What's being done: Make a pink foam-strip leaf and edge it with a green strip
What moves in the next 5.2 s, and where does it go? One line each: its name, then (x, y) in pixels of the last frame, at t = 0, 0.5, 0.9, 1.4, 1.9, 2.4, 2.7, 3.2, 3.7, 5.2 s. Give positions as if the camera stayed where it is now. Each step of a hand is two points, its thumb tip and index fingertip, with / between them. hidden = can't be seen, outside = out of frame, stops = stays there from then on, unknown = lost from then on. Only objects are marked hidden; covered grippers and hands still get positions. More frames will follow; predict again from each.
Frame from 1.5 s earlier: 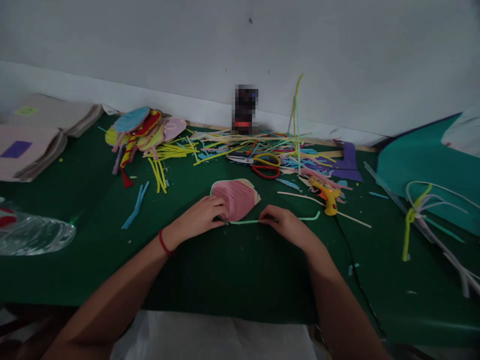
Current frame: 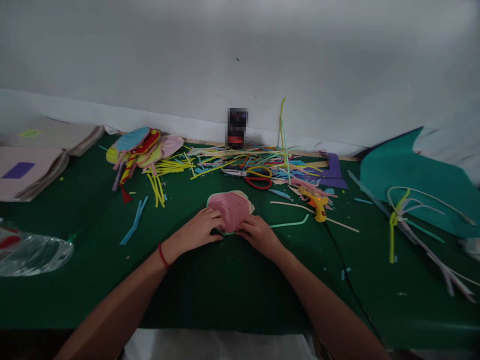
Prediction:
pink foam-strip leaf: (230, 211) (231, 210) (231, 210) (231, 211) (228, 212) (239, 216) (239, 218) (219, 199) (217, 197) (215, 195)
yellow hot glue gun: (317, 202) (317, 202) (318, 200) (332, 187) (264, 198) (257, 200) (257, 199) (269, 196) (267, 202) (265, 203)
left hand: (223, 237)/(225, 232) (227, 234)/(226, 231) (223, 218)/(223, 220) (209, 204)/(208, 208) (208, 206)/(207, 207) (230, 213)/(230, 210) (236, 219)/(233, 205) (216, 205)/(215, 198) stops
right hand: (236, 232)/(237, 233) (262, 212)/(260, 214) (319, 202)/(325, 208) (333, 194)/(334, 200) (271, 202)/(269, 209) (262, 205)/(261, 211) (263, 204)/(261, 211) (270, 205)/(273, 205) (258, 217)/(274, 208) (260, 217)/(272, 207)

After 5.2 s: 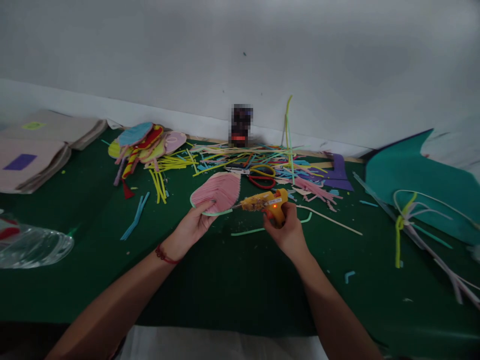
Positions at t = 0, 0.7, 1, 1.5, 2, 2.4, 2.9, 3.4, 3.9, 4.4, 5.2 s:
yellow hot glue gun: (269, 202) (273, 200) (275, 199) (277, 197) (279, 197) (280, 196) (281, 194) (272, 203) (272, 201) (276, 200) (279, 198)
right hand: (263, 217)/(275, 207) (267, 215)/(279, 206) (268, 214)/(280, 205) (271, 213)/(283, 204) (273, 213)/(284, 204) (275, 212)/(286, 204) (276, 211)/(287, 203) (266, 217)/(278, 208) (268, 217)/(278, 207) (271, 216)/(282, 207) (277, 213)/(287, 204)

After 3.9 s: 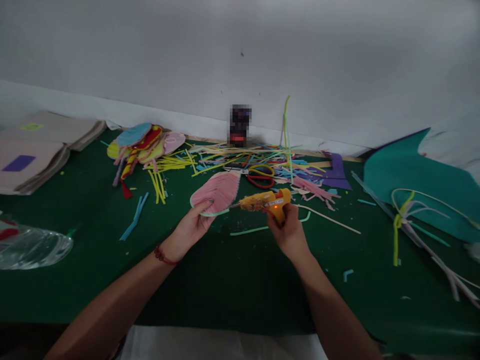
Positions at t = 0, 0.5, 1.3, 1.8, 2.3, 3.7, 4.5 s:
pink foam-strip leaf: (216, 193) (218, 193) (218, 194) (220, 195) (223, 197) (226, 207) (229, 202)
yellow hot glue gun: (270, 201) (274, 199) (277, 198) (280, 196) (292, 190) (307, 206) (307, 206)
right hand: (266, 217)/(277, 207) (270, 215)/(281, 206) (275, 212)/(285, 203) (277, 212)/(287, 202) (283, 205)/(296, 198) (258, 231)/(258, 234) (259, 223)/(257, 225)

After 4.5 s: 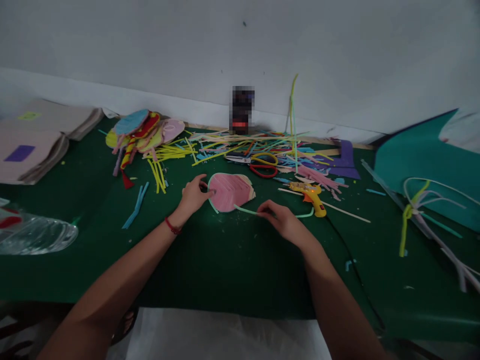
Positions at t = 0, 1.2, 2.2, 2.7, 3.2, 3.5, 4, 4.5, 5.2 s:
light green foam strip: (275, 215) (261, 206) (266, 207) (267, 207) (267, 207) (267, 206) (264, 197) (259, 191) (259, 190)
left hand: (214, 191)/(207, 176) (218, 206)/(220, 203) (218, 206)/(221, 204) (218, 206)/(222, 205) (221, 205)/(227, 206) stops
right hand: (260, 213)/(259, 214) (248, 208)/(247, 211) (249, 207)/(247, 211) (249, 208)/(247, 211) (248, 207)/(247, 210) (248, 207)/(247, 209) (249, 204)/(246, 206) (245, 200)/(244, 203) (244, 198)/(240, 200)

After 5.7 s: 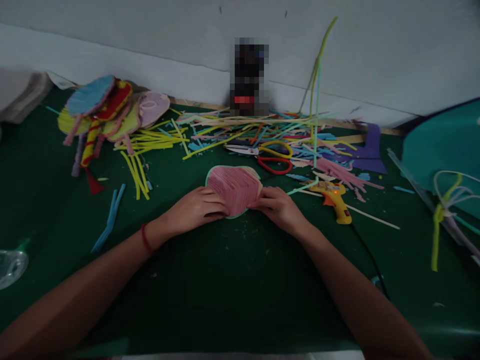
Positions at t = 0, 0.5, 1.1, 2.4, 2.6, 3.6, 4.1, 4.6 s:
left hand: (226, 216)/(230, 216) (227, 215)/(234, 213) (227, 214)/(239, 216) (223, 215)/(229, 212) (224, 214)/(230, 213) (227, 211)/(225, 211) (228, 210)/(221, 207) (232, 210)/(227, 208)

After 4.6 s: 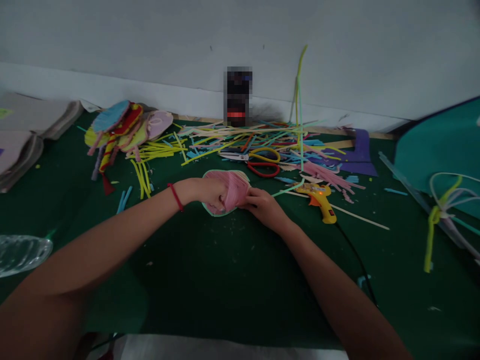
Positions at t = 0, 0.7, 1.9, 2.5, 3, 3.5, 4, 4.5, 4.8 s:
left hand: (222, 209)/(217, 207) (224, 205)/(217, 206) (226, 204)/(220, 203) (226, 204)/(221, 205) (226, 204)/(219, 204) (229, 204)/(223, 202) (217, 210)/(218, 210) (212, 212)/(214, 211) (211, 212)/(214, 211)

